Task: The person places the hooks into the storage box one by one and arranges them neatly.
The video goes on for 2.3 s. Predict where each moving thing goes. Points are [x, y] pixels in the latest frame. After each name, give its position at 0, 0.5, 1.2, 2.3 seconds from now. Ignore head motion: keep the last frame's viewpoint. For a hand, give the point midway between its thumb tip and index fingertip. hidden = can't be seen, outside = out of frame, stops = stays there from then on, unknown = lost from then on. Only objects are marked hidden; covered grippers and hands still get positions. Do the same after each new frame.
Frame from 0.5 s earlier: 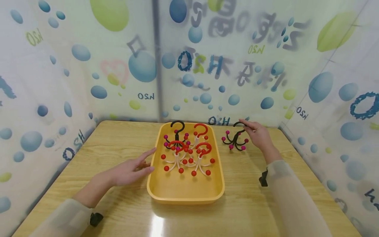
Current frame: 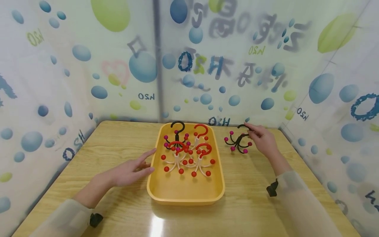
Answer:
black multi-prong hook with pink balls: [239, 141] [244, 151] [225, 167] [187, 178]
right hand: [244, 127] [253, 135] [235, 151] [187, 165]

